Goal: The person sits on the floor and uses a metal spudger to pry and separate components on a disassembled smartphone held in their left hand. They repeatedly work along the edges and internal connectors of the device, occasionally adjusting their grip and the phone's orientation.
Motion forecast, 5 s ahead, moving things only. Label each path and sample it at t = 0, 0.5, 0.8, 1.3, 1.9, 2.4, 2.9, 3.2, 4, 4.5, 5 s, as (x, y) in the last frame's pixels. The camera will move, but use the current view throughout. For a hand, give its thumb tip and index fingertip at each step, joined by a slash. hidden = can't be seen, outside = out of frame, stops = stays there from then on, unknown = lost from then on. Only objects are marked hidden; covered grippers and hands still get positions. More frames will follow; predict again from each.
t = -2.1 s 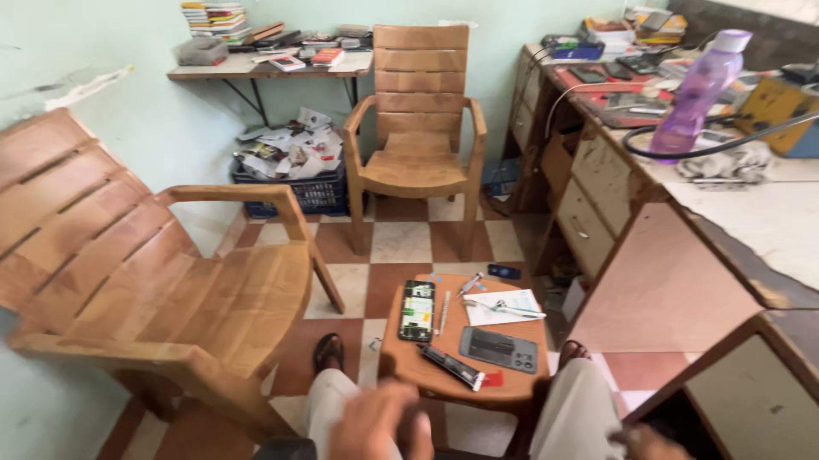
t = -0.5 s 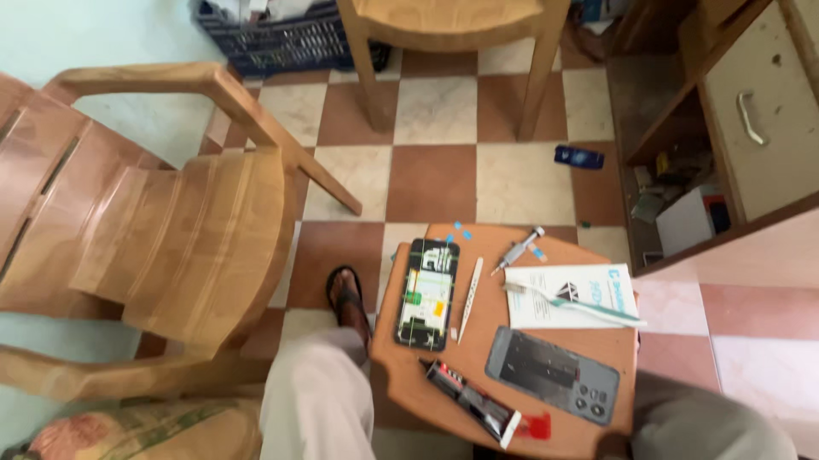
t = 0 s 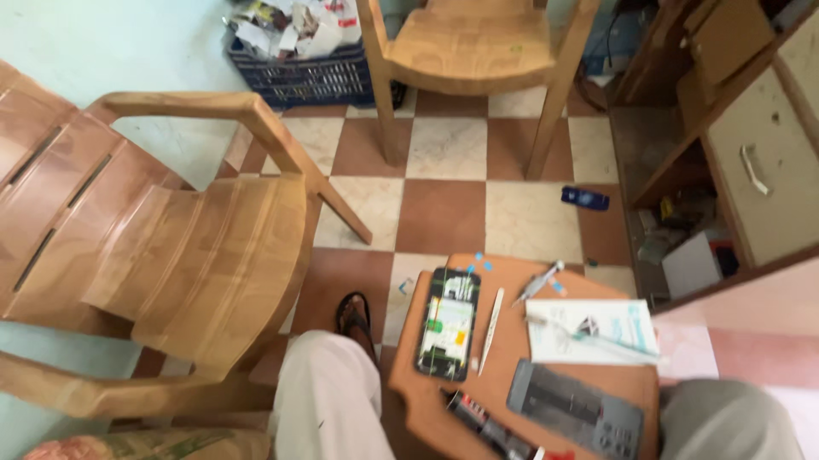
opened smartphone with green bands: (448, 323) (465, 363) (470, 371) (467, 376) (470, 396) (452, 380) (441, 378) (437, 375) (427, 377) (433, 375) (437, 374)
metal tweezers (prying tool): (490, 330) (490, 330) (519, 396) (550, 425) (583, 457) outside outside outside (508, 445) (517, 440) (520, 439)

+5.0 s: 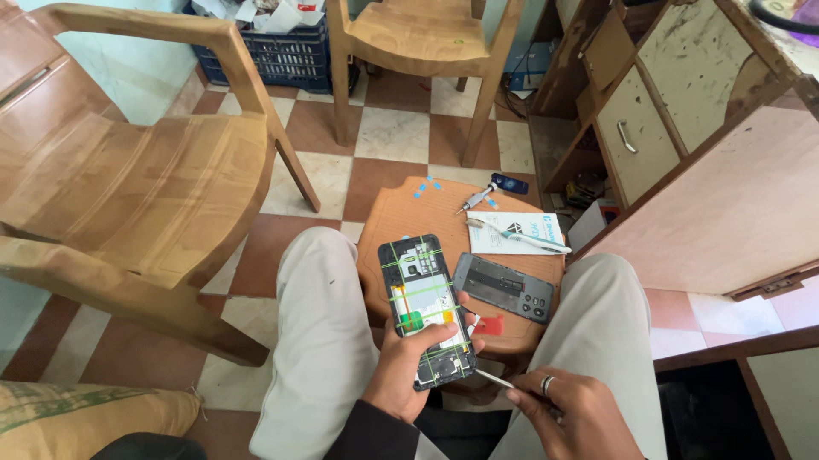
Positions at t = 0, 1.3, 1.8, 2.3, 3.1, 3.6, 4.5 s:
opened smartphone with green bands: (426, 310) (433, 308) (436, 313) (437, 294) stops
metal tweezers (prying tool): (516, 388) (509, 396) (512, 395) (498, 365) (497, 374) (497, 374) (490, 370)
left hand: (451, 326)/(453, 288) (457, 340)/(455, 293) (460, 343)/(464, 302) (456, 325)/(442, 273) (453, 331)/(452, 280) stops
right hand: (507, 393)/(513, 388) (496, 406)/(501, 380) (497, 400)/(505, 383) (498, 371)/(503, 367) (490, 379)/(495, 385) (487, 379)/(497, 375) (489, 375)/(497, 375)

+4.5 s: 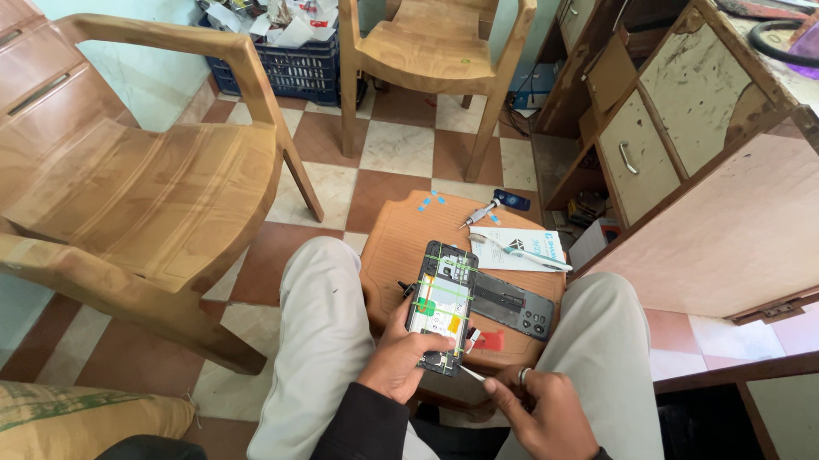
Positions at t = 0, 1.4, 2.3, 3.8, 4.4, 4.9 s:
right hand: (491, 388)/(499, 388) (492, 385)/(500, 391) (484, 394)/(499, 392) (485, 403)/(493, 387) (487, 397)/(495, 383) (486, 396)/(497, 379)

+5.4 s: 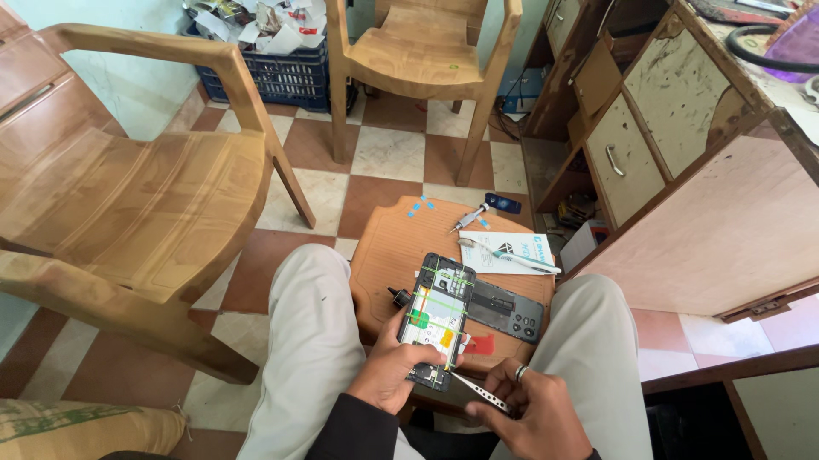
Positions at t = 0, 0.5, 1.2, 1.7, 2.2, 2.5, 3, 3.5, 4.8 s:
opened smartphone with green bands: (436, 321) (435, 321) (403, 229) (403, 241) (411, 253) stops
metal tweezers (prying tool): (486, 395) (485, 378) (490, 366) (479, 360) (474, 314) (472, 319) (466, 351) (453, 368) (454, 347)
left hand: (442, 357)/(448, 307) (441, 355)/(445, 305) (404, 246)/(403, 218) (405, 261)/(391, 236) (415, 272)/(393, 247) (447, 298)/(457, 283) (436, 333)/(437, 329) (420, 341)/(413, 344) (432, 332)/(426, 330)
right hand: (475, 400)/(488, 389) (488, 381)/(483, 379) (493, 361)/(494, 365) (486, 344)/(486, 348) (476, 315)/(478, 318) (473, 319)/(477, 318) (471, 350)/(472, 350) (463, 370)/(459, 362) (458, 353)/(453, 368)

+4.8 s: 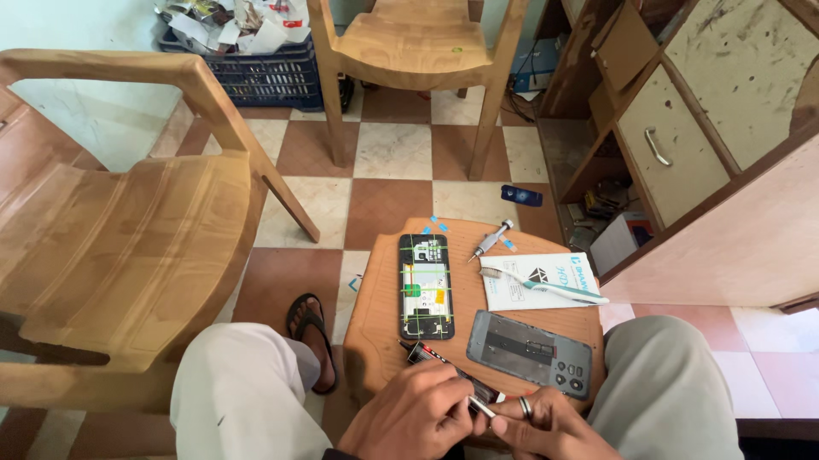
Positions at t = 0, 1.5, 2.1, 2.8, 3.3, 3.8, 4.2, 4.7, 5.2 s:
opened smartphone with green bands: (425, 286) (425, 286) (433, 283) (438, 313) (448, 311) (452, 307) (454, 308) (460, 312) (461, 314)
metal tweezers (prying tool): (490, 413) (532, 378) (523, 373) (528, 379) (524, 385) (529, 381) (528, 382) (526, 378) (521, 375)
left hand: (462, 407)/(453, 404) (397, 316)/(379, 315) (457, 304)/(409, 277) (479, 336)/(423, 292) (491, 341)/(450, 294) (496, 339)/(459, 287) (500, 339)/(462, 283) (500, 348)/(479, 299) (498, 354)/(482, 305)
right hand: (496, 422)/(491, 440) (522, 385)/(529, 355) (518, 377)/(526, 359) (528, 390)/(527, 358) (526, 399)/(522, 367) stops

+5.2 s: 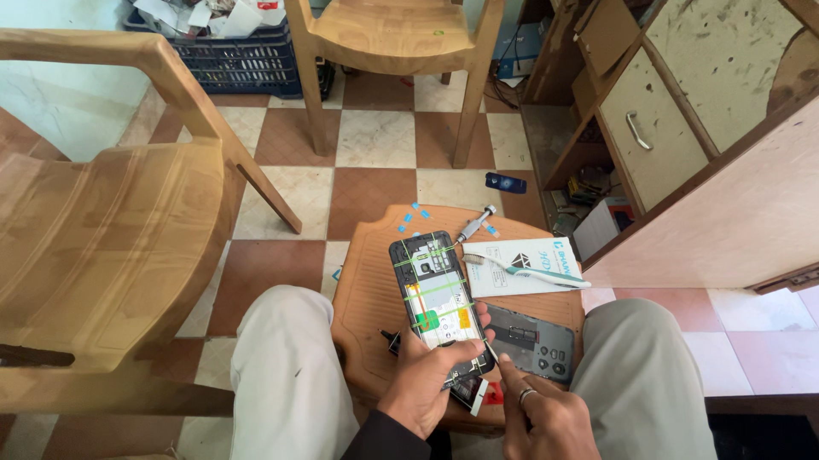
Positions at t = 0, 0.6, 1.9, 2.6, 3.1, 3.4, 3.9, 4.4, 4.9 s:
metal tweezers (prying tool): (502, 367) (505, 375) (496, 359) (505, 365) (498, 356) (491, 348) stops
right hand: (509, 388)/(502, 357) (502, 383)/(502, 350) (510, 395)/(499, 350) (510, 385)/(505, 350) (508, 384)/(500, 349) (506, 388)/(495, 342) (498, 375)/(494, 335) (500, 377)/(495, 341) (513, 381)/(498, 341)

